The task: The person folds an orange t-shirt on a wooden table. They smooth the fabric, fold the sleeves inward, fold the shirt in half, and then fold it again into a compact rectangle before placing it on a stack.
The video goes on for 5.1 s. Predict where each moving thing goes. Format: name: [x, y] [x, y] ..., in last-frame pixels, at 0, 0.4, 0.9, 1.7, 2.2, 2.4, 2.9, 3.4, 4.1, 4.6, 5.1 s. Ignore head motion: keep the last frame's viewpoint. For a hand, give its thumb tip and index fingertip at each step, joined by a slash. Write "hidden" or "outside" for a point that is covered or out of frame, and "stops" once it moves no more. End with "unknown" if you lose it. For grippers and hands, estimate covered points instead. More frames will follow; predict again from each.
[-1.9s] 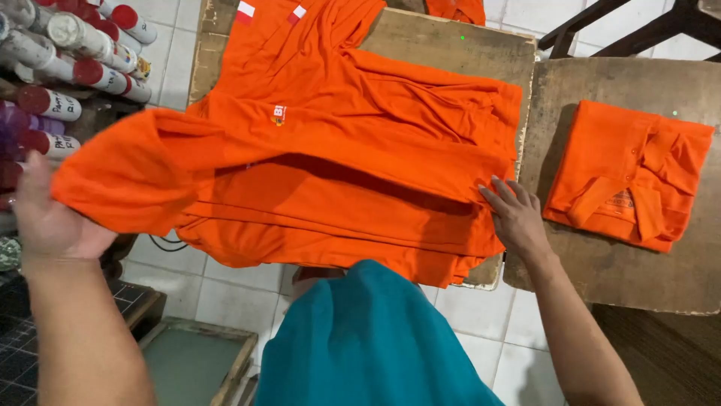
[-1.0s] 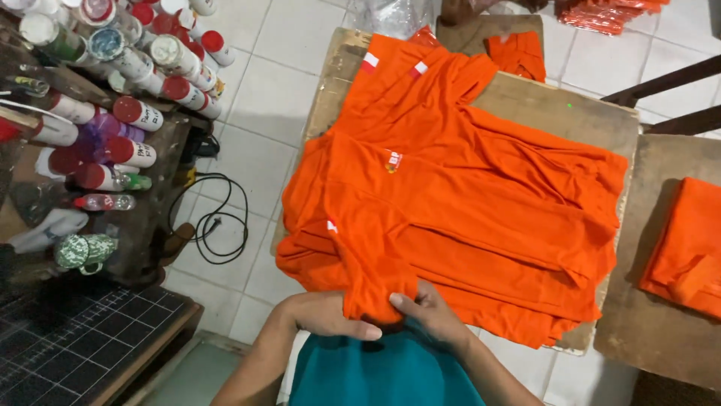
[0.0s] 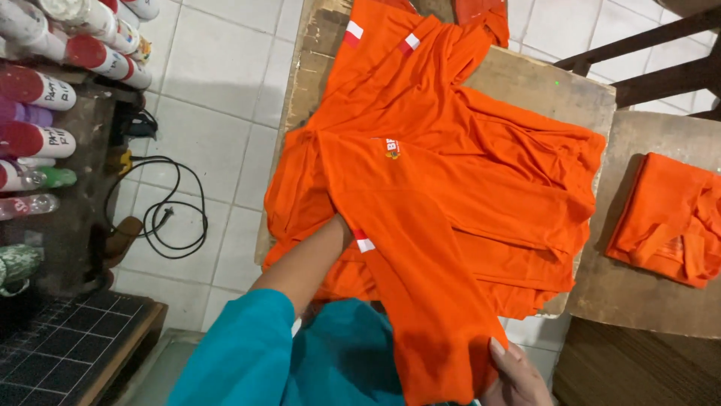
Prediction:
orange long-sleeved polo shirt: [428, 197] [423, 199] [416, 200] [418, 195] [414, 197] [412, 200] [428, 208] [425, 193] [421, 196] [430, 225] [461, 267]
left hand: [353, 203]/[362, 180] [329, 178]/[331, 138] [321, 136]/[303, 144] [407, 191]/[404, 161] [271, 124]/[249, 95] [252, 164]/[246, 150] [394, 279]/[383, 247] [380, 227]/[381, 193] [326, 180]/[331, 134] [331, 331]/[368, 302] outside/[381, 405]
right hand: [483, 317]/[459, 304] [444, 328]/[450, 350] [435, 315]/[414, 320] [437, 330]/[416, 333] [440, 335]/[416, 322] [442, 332]/[420, 318] [463, 322]/[446, 332] [453, 346]/[424, 316] [445, 331]/[419, 318] [418, 345]/[394, 318] [412, 391]/[413, 322]

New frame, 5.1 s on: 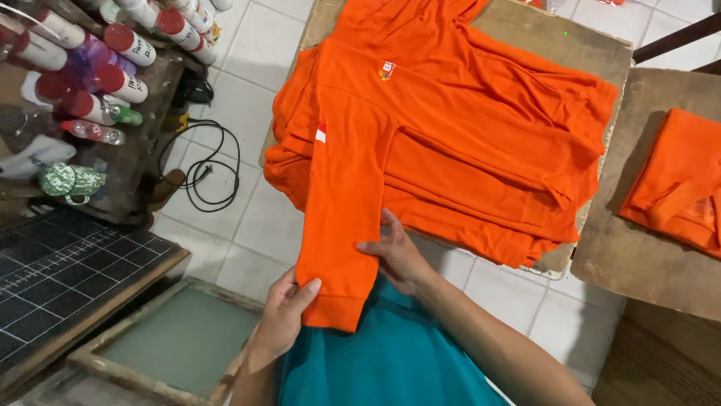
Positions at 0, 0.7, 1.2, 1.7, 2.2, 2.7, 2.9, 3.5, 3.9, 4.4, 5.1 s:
orange long-sleeved polo shirt: [417, 130] [414, 119] [399, 80] [409, 89] [412, 92] [434, 110] [433, 113] [438, 119] [434, 117] [432, 122] [411, 135]
left hand: [318, 279]/[329, 260] [312, 191]/[307, 206] [329, 118]/[305, 140] [324, 133]/[321, 127] [376, 138]/[378, 110] [410, 154]/[416, 124] [454, 178]/[467, 150] [516, 238]/[525, 210] [525, 235]/[540, 219] [547, 209]/[555, 200] [470, 204]/[452, 212]
right hand: [357, 242]/[379, 209] [362, 264]/[349, 259] [451, 48]/[460, 51] outside [367, 102]/[363, 70] [486, 126]/[495, 93] [509, 147]/[512, 118] [516, 153]/[509, 127] [566, 154]/[556, 132] [575, 156]/[582, 151] [483, 133]/[486, 121]

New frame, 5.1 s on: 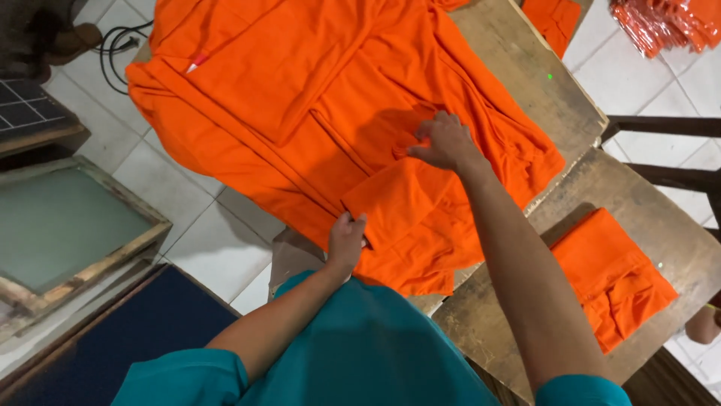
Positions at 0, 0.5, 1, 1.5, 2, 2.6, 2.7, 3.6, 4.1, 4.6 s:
orange long-sleeved polo shirt: [332, 118] [326, 121] [329, 114] [324, 110] [262, 74] [214, 30] [216, 29] [266, 65] [230, 49] [207, 0]
left hand: [364, 222]/[350, 219] [359, 230]/[359, 233] [382, 253]/[376, 252] [352, 233]/[379, 203] [258, 168]/[262, 187] [178, 72]/[195, 77] [178, 77]/[195, 79] [276, 165]/[273, 180] [162, 70]/[171, 94] [135, 46]/[131, 55]
right hand: [407, 153]/[420, 139] [440, 148]/[442, 145] [453, 168]/[463, 151] [449, 163]/[436, 145] [333, 6]/[333, 28] outside outside [353, 53]/[360, 52] outside outside

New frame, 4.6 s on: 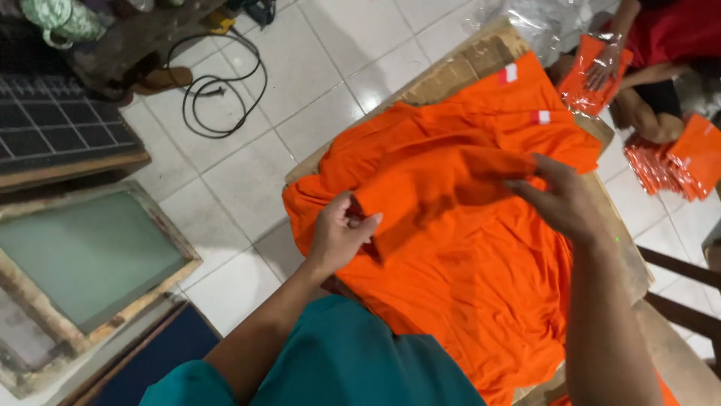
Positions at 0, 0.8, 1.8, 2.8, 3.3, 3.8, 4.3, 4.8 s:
orange long-sleeved polo shirt: [439, 192] [466, 301] [453, 294] [473, 293] [466, 292] [479, 298] [461, 291] [452, 286]
left hand: [379, 215]/[368, 216] [382, 298]/[385, 280] [410, 270]/[400, 255] [485, 331]/[507, 310] [480, 299]/[472, 292] [499, 294]/[516, 272] [443, 246]/[440, 235] [423, 270]/[403, 259]
right hand: [510, 181]/[507, 171] [468, 388]/[473, 372] [459, 345]/[465, 347] [549, 354]/[548, 357] [513, 341]/[517, 329] [492, 299]/[516, 283] [510, 324]/[518, 317] [467, 323]/[464, 325]

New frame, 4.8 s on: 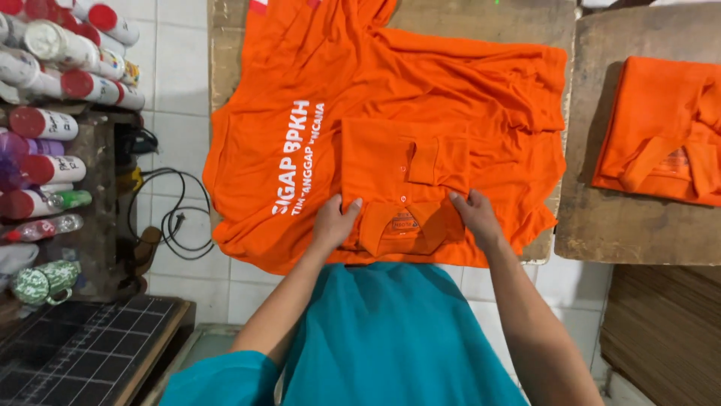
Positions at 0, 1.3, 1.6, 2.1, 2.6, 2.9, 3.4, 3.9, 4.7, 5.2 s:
orange long-sleeved polo shirt: [406, 186] [697, 127] [697, 125] [690, 128] stops
orange long-sleeved shirt with white lettering: [360, 101] [360, 101] [360, 101] [360, 101] [360, 101] [360, 101] [360, 101] [374, 156] [384, 162] [384, 160]
left hand: [363, 201]/[351, 207] [643, 158]/[625, 152] [624, 169]/[608, 164] [502, 192]/[490, 164] [353, 231]/[337, 202] [351, 233]/[334, 206] [369, 276]/[348, 252] [311, 280]/[277, 272] [242, 252]/[222, 244] [229, 235]/[231, 240]
right hand: [456, 198]/[460, 200] outside outside outside [498, 312]/[495, 309] [539, 284]/[537, 277] [502, 337]/[500, 330] [526, 313]/[523, 306] [512, 250]/[522, 263] [530, 247]/[537, 264]

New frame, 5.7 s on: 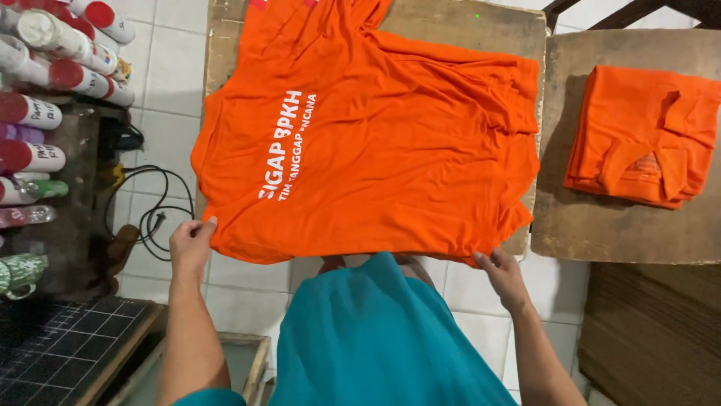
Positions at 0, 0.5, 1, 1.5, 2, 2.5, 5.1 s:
orange long-sleeved shirt with white lettering: [360, 152] [369, 153] [370, 154] [368, 155] [363, 135] [370, 134] hidden
left hand: [214, 221]/[207, 226] [212, 237]/[211, 244] [236, 275]/[233, 266] [209, 238]/[214, 228] [229, 211]/[221, 200] [248, 185]/[233, 181] unknown
right hand: [475, 254]/[477, 253] [493, 250]/[493, 253] [500, 247]/[497, 248] [499, 206]/[502, 217] [465, 214]/[485, 192] [471, 195]/[478, 188] unknown

